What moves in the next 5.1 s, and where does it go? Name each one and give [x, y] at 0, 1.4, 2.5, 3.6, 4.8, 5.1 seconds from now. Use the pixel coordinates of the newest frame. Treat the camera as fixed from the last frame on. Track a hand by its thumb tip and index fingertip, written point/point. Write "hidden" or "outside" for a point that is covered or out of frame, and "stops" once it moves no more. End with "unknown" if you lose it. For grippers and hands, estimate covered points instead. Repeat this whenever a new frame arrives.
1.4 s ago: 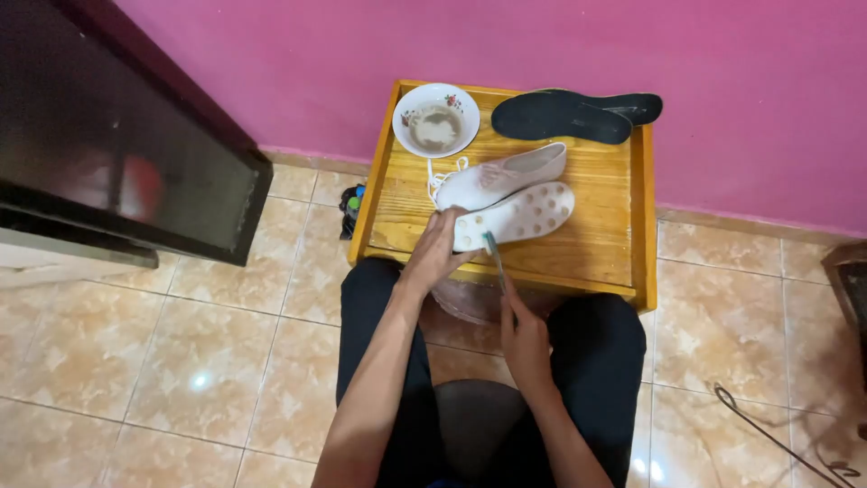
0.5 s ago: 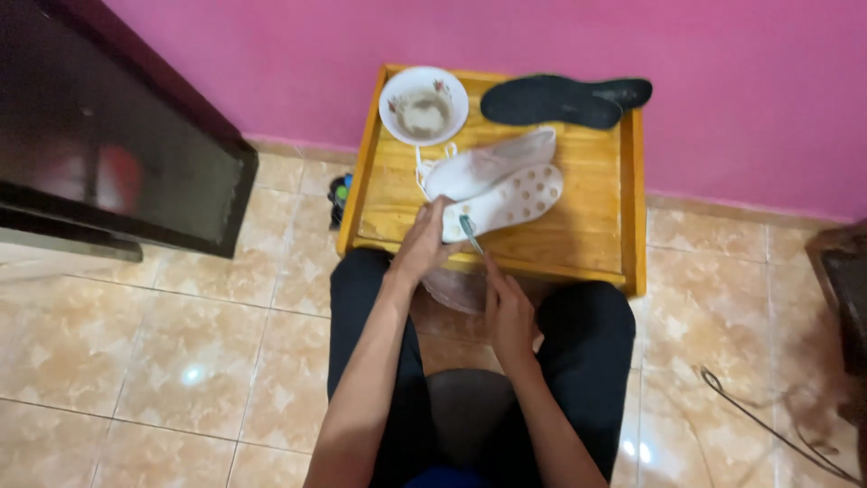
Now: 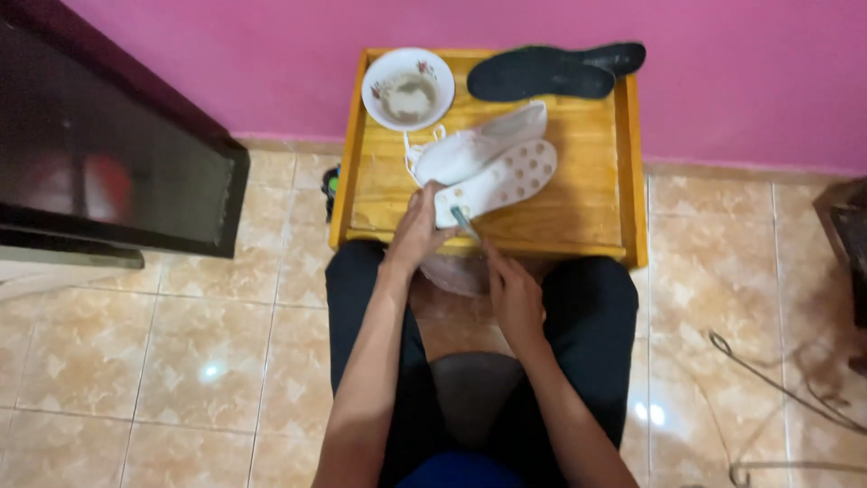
right hand: [494, 265]/[486, 236] [494, 250]/[489, 231] [497, 267]/[494, 247] [491, 266]/[490, 242] [475, 266]/[475, 240] [487, 273]/[495, 244]

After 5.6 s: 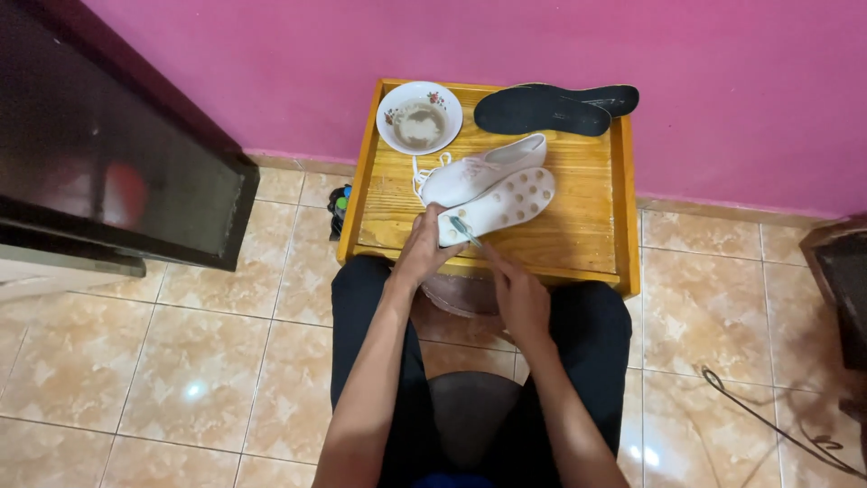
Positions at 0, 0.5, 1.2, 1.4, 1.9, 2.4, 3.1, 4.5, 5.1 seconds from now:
right hand: [494, 267]/[483, 243] [513, 266]/[501, 247] [507, 261]/[494, 237] [517, 270]/[505, 251] [508, 258]/[500, 240] [506, 262]/[501, 245] [510, 257]/[502, 241] [501, 269]/[497, 253] [500, 270]/[498, 257]

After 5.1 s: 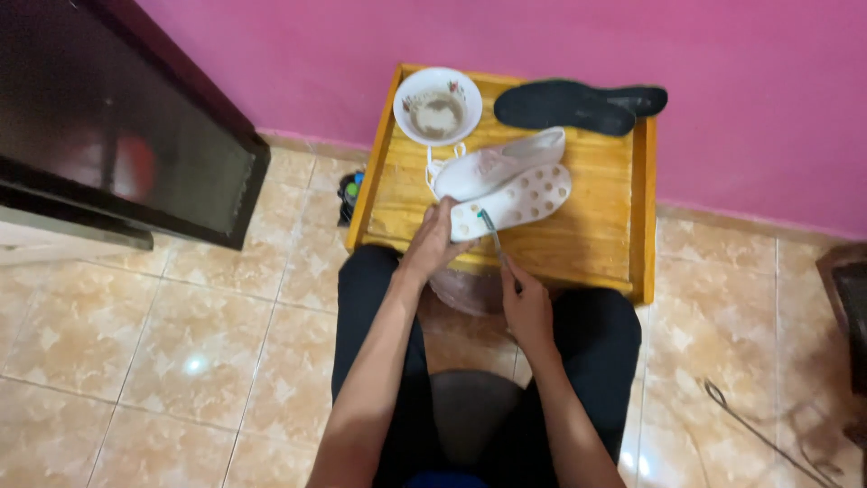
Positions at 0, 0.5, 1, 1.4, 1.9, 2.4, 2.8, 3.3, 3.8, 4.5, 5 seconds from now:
green toothbrush: [497, 240] [494, 241] [499, 246] [494, 239] [490, 225] [497, 238] [493, 232] [491, 225] [494, 233] [495, 234] [480, 220]
right hand: [510, 270]/[509, 257] [506, 275]/[504, 259] [508, 280]/[508, 261] [502, 269]/[503, 252] [496, 246]/[495, 231] [504, 272]/[499, 255] [495, 260]/[494, 240] [498, 257]/[495, 235] [499, 262]/[498, 242] [502, 269]/[502, 248] [490, 254]/[487, 228]

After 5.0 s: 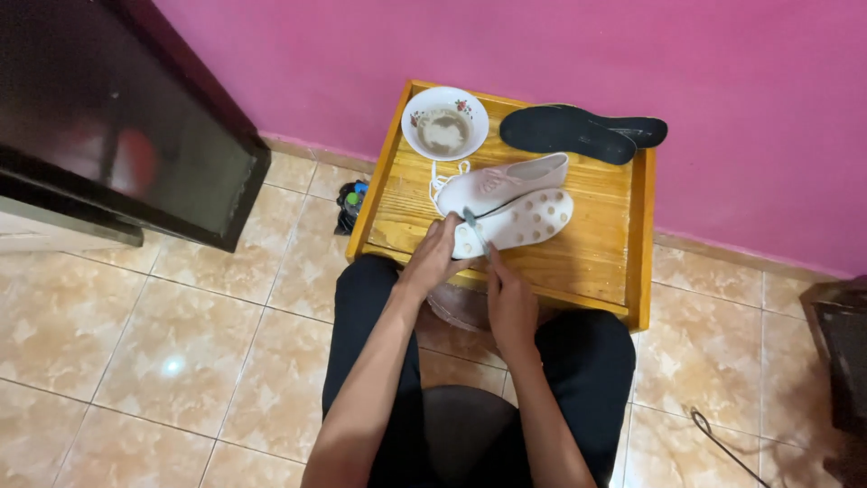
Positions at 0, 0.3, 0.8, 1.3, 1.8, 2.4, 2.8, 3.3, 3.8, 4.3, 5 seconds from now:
green toothbrush: [482, 237] [484, 239] [489, 253] [488, 241] [488, 252] [487, 239] [492, 238] [498, 259] [493, 242] [488, 258] [496, 257]
right hand: [491, 271]/[488, 245] [495, 272]/[493, 245] [499, 285]/[496, 260] [501, 272]/[500, 249] [497, 280]/[495, 255] [498, 271]/[497, 248] [499, 269]/[499, 248] [504, 286]/[503, 271] [499, 267]/[499, 252] [496, 292]/[494, 267] [502, 284]/[502, 267]

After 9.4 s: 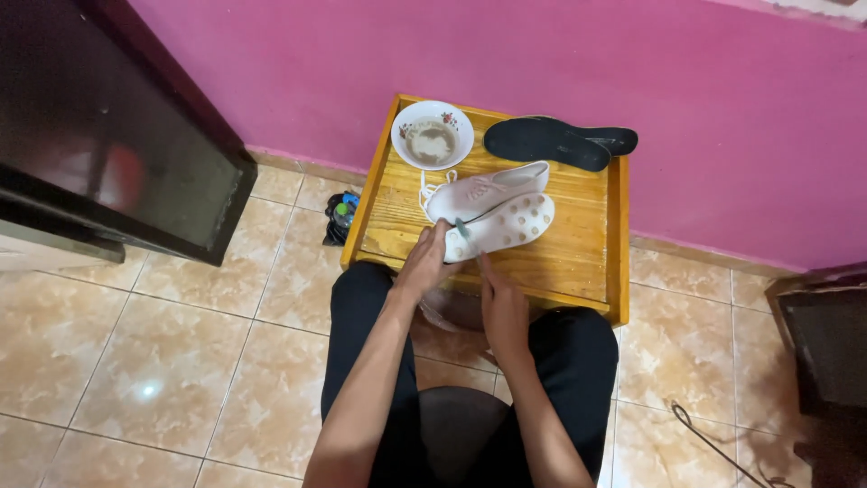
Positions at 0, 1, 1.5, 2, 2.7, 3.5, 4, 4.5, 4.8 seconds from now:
green toothbrush: [474, 248] [480, 243] [482, 256] [477, 246] [483, 244] [470, 259] [466, 253] [459, 258] [453, 253]
left hand: [465, 264]/[453, 237] [467, 264]/[453, 237] [466, 265]/[451, 236] [464, 264]/[452, 236] [464, 264]/[452, 235] [468, 265]/[452, 235] [446, 271]/[447, 239] [460, 267]/[451, 237] [442, 264]/[451, 229]
right hand: [486, 279]/[485, 255] [486, 266]/[487, 251] [490, 288]/[490, 264] [485, 278]/[487, 250] [491, 267]/[488, 250] [465, 296]/[471, 275] [454, 274]/[466, 264] [443, 280]/[454, 273] [444, 280]/[452, 271]

